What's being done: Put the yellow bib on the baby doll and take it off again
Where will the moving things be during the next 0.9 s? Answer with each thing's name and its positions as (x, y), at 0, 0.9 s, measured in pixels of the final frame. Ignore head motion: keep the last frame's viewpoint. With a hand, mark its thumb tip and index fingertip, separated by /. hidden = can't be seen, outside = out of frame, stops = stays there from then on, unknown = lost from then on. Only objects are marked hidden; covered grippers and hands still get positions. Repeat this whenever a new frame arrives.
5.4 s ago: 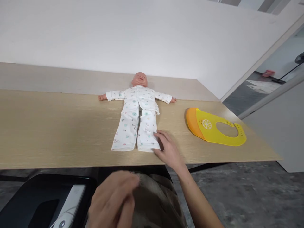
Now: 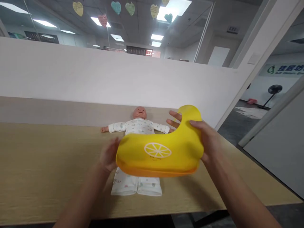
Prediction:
yellow bib with orange pocket: (160, 151) (139, 128)
left hand: (123, 132)/(130, 135) (132, 112)/(133, 112)
right hand: (188, 121)/(178, 114) (150, 110)/(150, 112)

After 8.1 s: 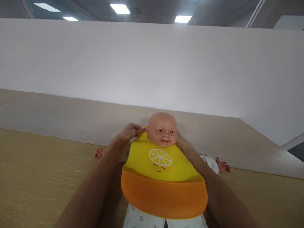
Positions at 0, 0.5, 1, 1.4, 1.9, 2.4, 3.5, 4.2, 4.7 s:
yellow bib with orange pocket: (161, 170) (161, 170) (160, 171) (157, 170) (156, 167) (155, 164) (156, 157) (159, 159) (158, 155)
baby doll in white pajamas: (163, 196) (163, 196) (161, 197) (158, 196) (157, 194) (155, 191) stops
left hand: (149, 130)/(141, 136) (147, 130)/(145, 132) (149, 132)/(148, 131) (149, 130)/(149, 122) (142, 130)/(147, 131) (146, 134)/(150, 134) (142, 142)/(141, 139) (136, 170)/(139, 158) (115, 166)/(119, 154)

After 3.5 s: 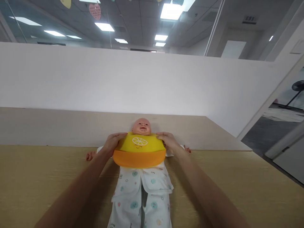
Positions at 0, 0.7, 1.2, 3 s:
left hand: (128, 136)/(128, 135) (124, 154)/(126, 148) (108, 158)/(111, 149) unknown
right hand: (157, 138)/(156, 135) (159, 146)/(157, 141) (174, 155)/(172, 146) outside

